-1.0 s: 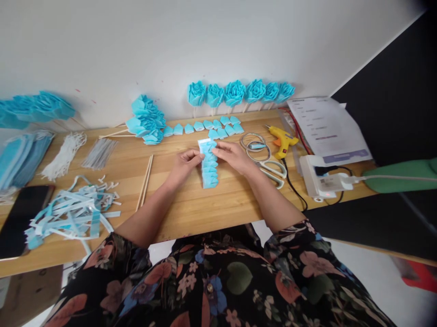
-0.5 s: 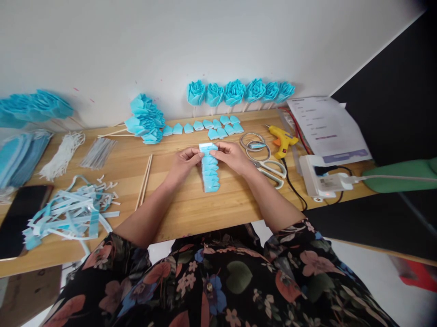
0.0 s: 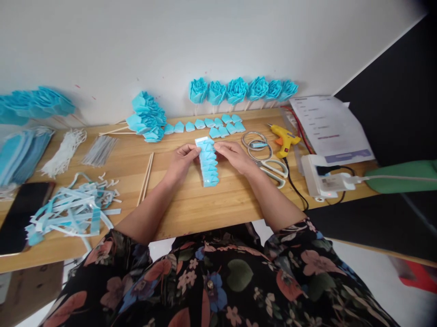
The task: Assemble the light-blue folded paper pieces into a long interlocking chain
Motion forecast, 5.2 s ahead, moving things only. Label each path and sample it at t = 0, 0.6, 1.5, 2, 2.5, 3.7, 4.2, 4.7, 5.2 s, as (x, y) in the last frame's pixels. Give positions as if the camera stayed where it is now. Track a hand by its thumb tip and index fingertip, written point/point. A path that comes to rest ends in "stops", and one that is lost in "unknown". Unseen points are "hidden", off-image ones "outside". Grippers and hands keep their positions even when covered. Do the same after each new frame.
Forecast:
light-blue petal chain strip: (208, 163) (212, 158) (211, 161) (206, 151) (212, 162) (211, 171) (211, 163) (210, 161) (210, 153)
right hand: (213, 145)/(216, 156) (213, 148)/(221, 153) (217, 143)/(219, 152) (209, 154)/(212, 158) (218, 140)/(219, 150) (210, 151)/(217, 158) stops

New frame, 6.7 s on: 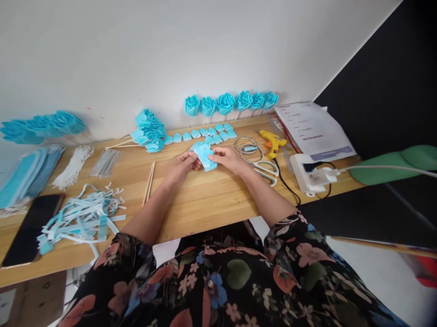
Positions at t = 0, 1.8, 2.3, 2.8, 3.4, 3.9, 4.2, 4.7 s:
light-blue folded petal: (209, 140) (209, 140) (209, 140) (208, 141) (212, 141) (213, 157) (205, 153) (204, 153)
right hand: (207, 157)/(215, 160) (209, 153)/(216, 164) (221, 140)/(217, 150) (209, 144)/(206, 141) (215, 143)/(210, 133) (212, 151)/(209, 151) (206, 153)/(208, 155) (209, 150)/(210, 159)

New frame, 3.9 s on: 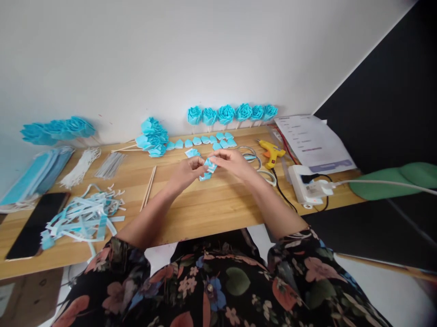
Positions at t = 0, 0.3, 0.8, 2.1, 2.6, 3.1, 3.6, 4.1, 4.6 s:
light-blue folded petal: (210, 164) (203, 161) (202, 161) (206, 170) (202, 163) (201, 158) (202, 160) (201, 160) (204, 157)
left hand: (212, 167)/(205, 169) (199, 156)/(197, 164) (200, 162)/(196, 171) (208, 166)/(202, 174) (199, 162)/(194, 168) (196, 158)/(193, 161) (203, 165)/(202, 167) (199, 165)/(202, 168) (184, 159)/(186, 162)
right hand: (210, 159)/(208, 159) (204, 160)/(206, 162) (207, 158)/(208, 166) (204, 163)/(208, 166) (208, 158)/(206, 165) (206, 160)/(208, 165) (205, 163)/(206, 165) (205, 165)/(205, 167) (209, 159)/(209, 163)

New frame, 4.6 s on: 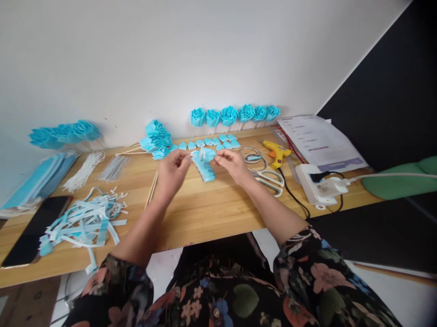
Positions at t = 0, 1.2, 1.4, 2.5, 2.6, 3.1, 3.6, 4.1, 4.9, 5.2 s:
left hand: (188, 157)/(190, 161) (201, 160)/(201, 162) (201, 160)/(197, 164) (200, 159)/(197, 163) (198, 158)/(195, 161) (204, 165)/(204, 164) (202, 166)/(205, 166) (196, 161)/(198, 164) (175, 172)/(175, 165) (203, 164)/(200, 168)
right hand: (213, 158)/(214, 162) (209, 163)/(211, 167) (212, 157)/(211, 164) (208, 163)/(212, 167) stops

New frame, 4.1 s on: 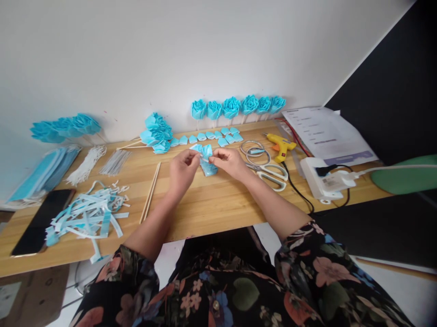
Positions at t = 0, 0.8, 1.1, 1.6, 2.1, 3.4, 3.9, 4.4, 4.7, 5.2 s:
left hand: (197, 154)/(199, 158) (175, 166)/(176, 159) (203, 158)/(201, 162) (201, 159)/(197, 166) (201, 158)/(196, 166) (202, 161)/(205, 161) (185, 154)/(186, 158) (116, 185)/(112, 177) (183, 163)/(185, 160) (201, 157)/(201, 164)
right hand: (209, 159)/(212, 163) (208, 158)/(211, 163) (208, 158)/(211, 163) (207, 159)/(209, 164) (207, 159)/(209, 164) (207, 160)/(210, 164) (209, 156)/(214, 161) (207, 159)/(212, 163) (207, 159)/(212, 164) (214, 147)/(208, 152)

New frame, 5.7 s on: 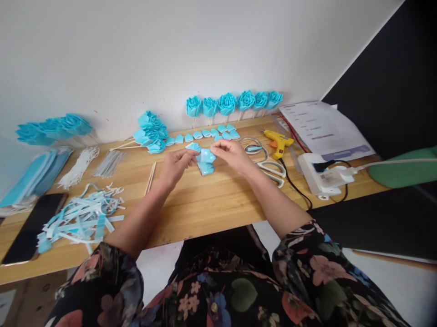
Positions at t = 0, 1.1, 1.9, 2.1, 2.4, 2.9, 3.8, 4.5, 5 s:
light-blue petal chain strip: (201, 160) (199, 158) (199, 161) (198, 159) (192, 151) (182, 143) (185, 144) (192, 148) (190, 147)
light-blue folded petal: (207, 156) (211, 151) (211, 153) (211, 152) (207, 157) (197, 168) (200, 165) (203, 165) (203, 163)
left hand: (194, 154)/(197, 159) (184, 157)/(187, 156) (200, 158)/(204, 157) (199, 160)/(204, 155) (192, 153)/(195, 145) (189, 149)/(183, 134) (193, 152)/(185, 137) (199, 161)/(189, 140) (198, 158)/(186, 138)
right hand: (209, 149)/(211, 152) (212, 147)/(216, 147) (211, 147)/(214, 149) (213, 145)/(216, 147) (210, 150)/(211, 152) (201, 163)/(200, 165) (202, 160)/(202, 163) (204, 158)/(203, 162) (208, 144)/(207, 147)

